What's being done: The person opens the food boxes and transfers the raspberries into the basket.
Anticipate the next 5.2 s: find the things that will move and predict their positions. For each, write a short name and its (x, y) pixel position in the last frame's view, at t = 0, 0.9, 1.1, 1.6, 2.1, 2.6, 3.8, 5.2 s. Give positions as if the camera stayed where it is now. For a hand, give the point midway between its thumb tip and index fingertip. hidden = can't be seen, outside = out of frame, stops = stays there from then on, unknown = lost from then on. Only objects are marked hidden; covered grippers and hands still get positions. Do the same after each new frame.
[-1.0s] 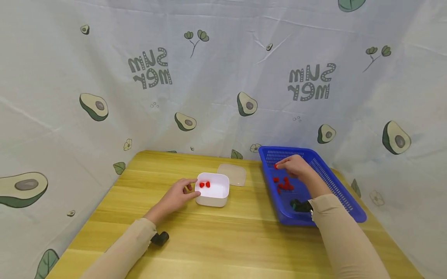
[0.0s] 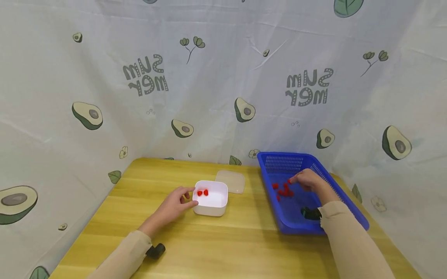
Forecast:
right hand: (300, 185) (304, 187) (297, 182) (279, 169) (256, 165) (236, 173) (214, 189) (214, 196)

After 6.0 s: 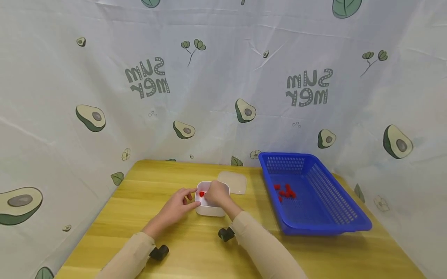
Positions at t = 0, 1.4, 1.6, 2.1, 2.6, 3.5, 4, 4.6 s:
red raspberry: hidden hidden (206, 192) (216, 184) (230, 177) (261, 173) (278, 175) (284, 184)
right hand: (215, 197) (213, 197) (214, 194) (224, 187) (238, 180) (271, 174) (287, 177) (294, 187)

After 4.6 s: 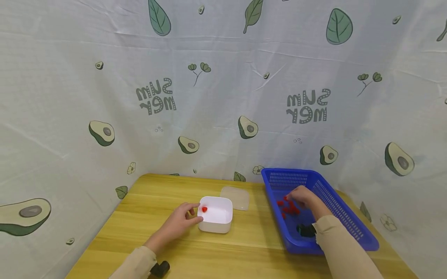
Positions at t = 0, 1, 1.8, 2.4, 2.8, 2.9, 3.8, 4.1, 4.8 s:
right hand: (297, 202) (289, 194) (253, 182) (231, 192) (223, 198) (221, 200) (212, 211) (212, 212) (211, 215)

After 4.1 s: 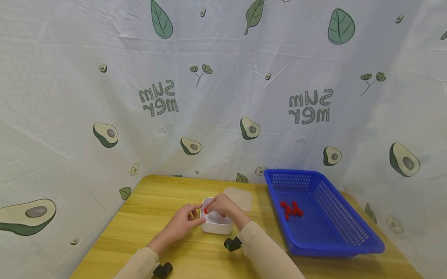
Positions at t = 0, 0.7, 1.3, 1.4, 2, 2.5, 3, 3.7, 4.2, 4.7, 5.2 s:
red raspberry: (206, 211) (204, 213) (204, 213) (204, 213) (206, 212) (211, 205) (223, 196) (249, 186) (269, 185) (285, 190) (293, 196)
right hand: (214, 213) (213, 216) (214, 217) (214, 217) (215, 215) (219, 208) (231, 199) (258, 189) (279, 187) (295, 194) (307, 198)

